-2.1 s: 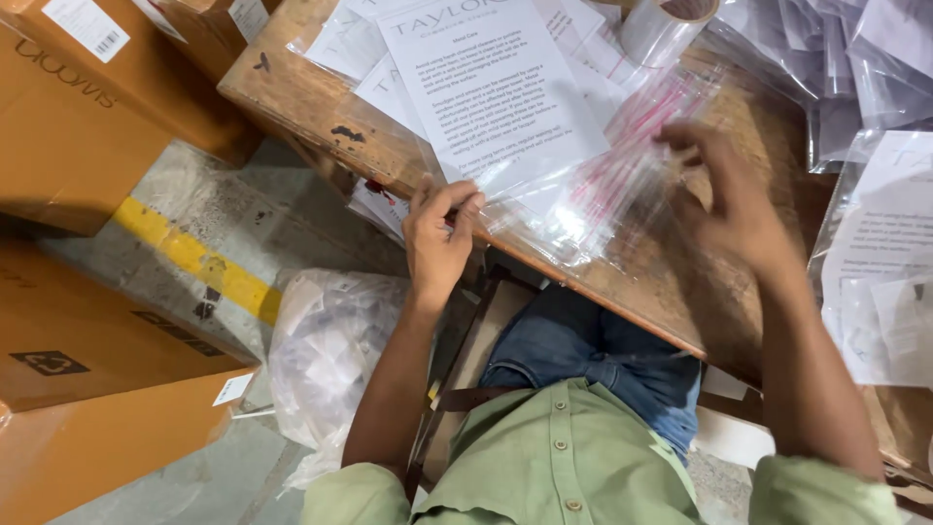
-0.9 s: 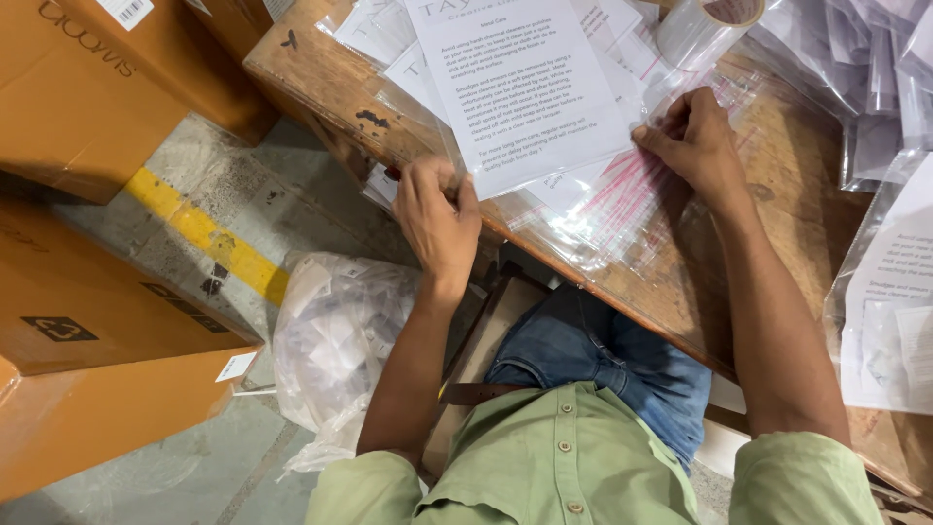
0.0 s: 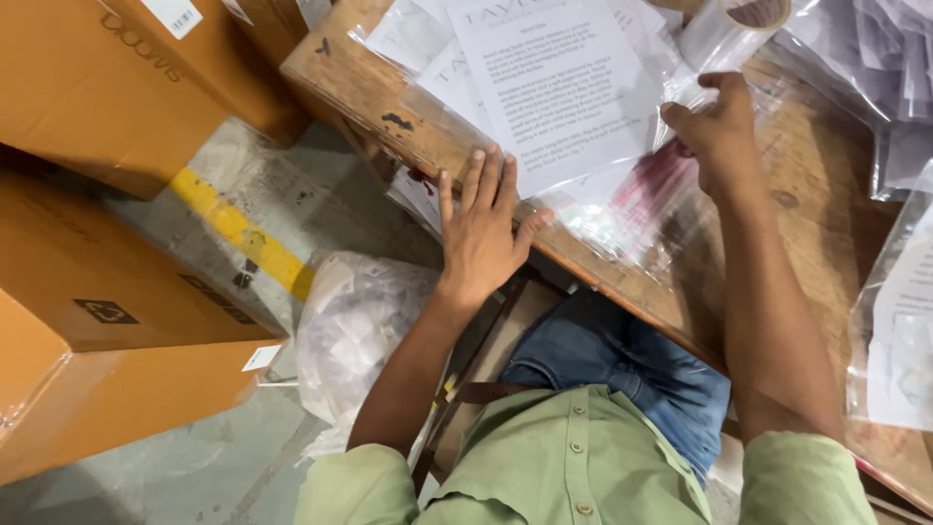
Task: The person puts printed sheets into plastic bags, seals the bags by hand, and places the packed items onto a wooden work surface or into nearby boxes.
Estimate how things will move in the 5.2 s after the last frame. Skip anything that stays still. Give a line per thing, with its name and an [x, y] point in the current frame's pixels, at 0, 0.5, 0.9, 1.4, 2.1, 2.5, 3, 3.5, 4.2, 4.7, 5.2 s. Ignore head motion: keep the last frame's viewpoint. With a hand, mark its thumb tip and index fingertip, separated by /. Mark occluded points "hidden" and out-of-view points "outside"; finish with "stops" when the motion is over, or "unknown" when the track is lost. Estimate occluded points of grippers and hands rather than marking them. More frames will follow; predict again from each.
printed sheet in clear plastic bag: [554, 80] [367, 131] [380, 191] [428, 203] stops
printed sheet in clear plastic bag: hidden [561, 99] [561, 99] [561, 99] [541, 86] [544, 71] [543, 77] [536, 76] [531, 49] [539, 52] [543, 57]
left hand: [544, 210]/[507, 158] [355, 213]/[361, 186] [422, 256]/[431, 230] [469, 251]/[478, 231] [458, 232]/[458, 205] [566, 217]/[577, 181] [564, 186]/[553, 150] [538, 165]/[516, 136] [571, 204]/[568, 175] [567, 201]/[549, 154] [544, 189]/[544, 174]
right hand: [668, 106]/[701, 75] [620, 113]/[636, 78] [613, 137]/[622, 120] [602, 135]/[607, 124] [595, 204]/[588, 155] [603, 154]/[607, 141] [596, 207]/[594, 160] [618, 191]/[588, 151] [641, 119]/[666, 112] [642, 129]/[639, 111] [562, 214]/[552, 178]

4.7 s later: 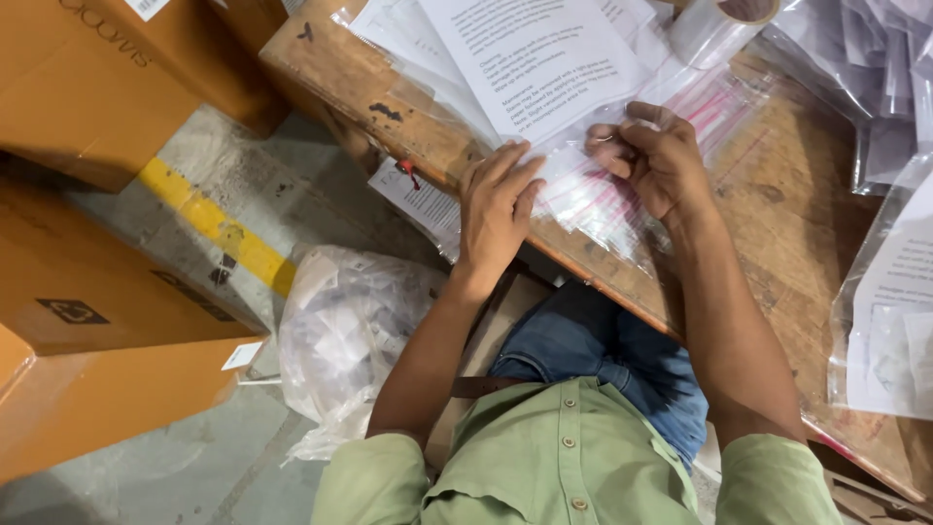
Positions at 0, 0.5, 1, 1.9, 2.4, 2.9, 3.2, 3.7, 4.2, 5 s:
printed sheet in clear plastic bag: [525, 44] [523, 50] [518, 48] [514, 46] [515, 44] [560, 60] [538, 59] [522, 48] [524, 53] [520, 59]
left hand: [554, 196]/[537, 148] [531, 184]/[531, 169] [525, 185]/[521, 170] [531, 183]/[526, 177] [526, 184]/[525, 179] [532, 181]/[519, 179] [529, 185]/[523, 180] [493, 161]/[486, 158] [494, 155]/[478, 160] [606, 177]/[598, 117]
right hand: [630, 123]/[626, 105] [549, 209]/[539, 173] [539, 199]/[540, 158] [561, 187]/[548, 153] [565, 199]/[546, 188] outside/[929, 184] [627, 363]/[605, 355] [665, 152]/[657, 109] [644, 118]/[653, 113] [638, 124]/[674, 86]

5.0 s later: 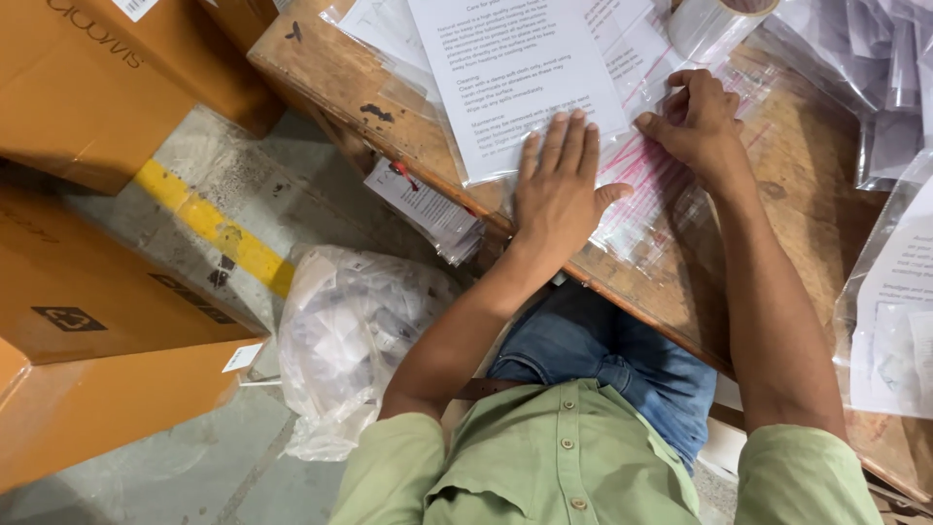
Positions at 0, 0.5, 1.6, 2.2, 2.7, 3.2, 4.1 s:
printed sheet in clear plastic bag: [513, 61] [512, 58] [329, 191] [410, 203] [408, 211] stops
printed sheet in clear plastic bag: hidden hidden [552, 31] [552, 31] [558, 43] [536, 26] [486, 56]
left hand: [603, 179]/[595, 118] [563, 198]/[531, 142] [381, 261]/[393, 224] [487, 240]/[490, 217] [436, 237]/[420, 204] [518, 216]/[532, 193] [506, 172]/[437, 145]
right hand: [637, 124]/[674, 85] [580, 120]/[601, 75] [606, 142]/[642, 93] [579, 147]/[595, 111] [572, 164]/[590, 114] [582, 127]/[589, 110] [537, 231]/[530, 199]

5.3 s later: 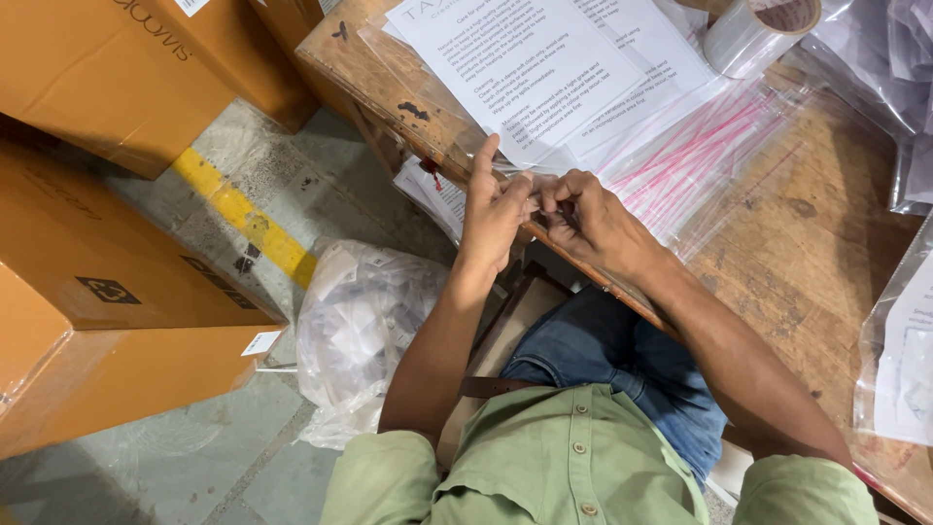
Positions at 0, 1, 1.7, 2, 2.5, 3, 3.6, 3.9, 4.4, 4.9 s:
printed sheet in clear plastic bag: [518, 61] [514, 54] [516, 53] [517, 62] [616, 72] [592, 75] [574, 76] [573, 79] [564, 79] [562, 81]
left hand: [528, 173]/[500, 134] [524, 172]/[497, 137] [528, 174]/[497, 138] [520, 178]/[489, 133] [516, 184]/[526, 164] [531, 219]/[538, 189] [507, 179]/[496, 174] [504, 178]/[487, 185] [503, 175]/[480, 185] [499, 170]/[488, 150]
right hand: [548, 217]/[564, 194] [550, 228]/[540, 210] [557, 221]/[544, 210] [641, 166]/[654, 162] unknown

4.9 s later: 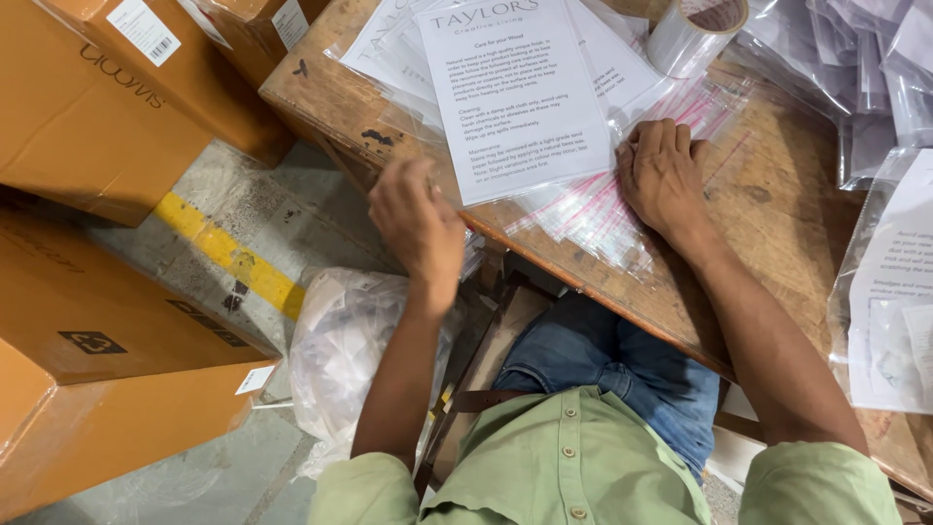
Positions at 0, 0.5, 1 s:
printed sheet in clear plastic bag: [513, 96] [516, 89] [517, 128]
left hand: [457, 189]/[443, 171] [515, 202]/[477, 154] [459, 227]/[427, 205]
right hand: [623, 151]/[639, 141] [589, 168]/[603, 120] [601, 162]/[618, 124]

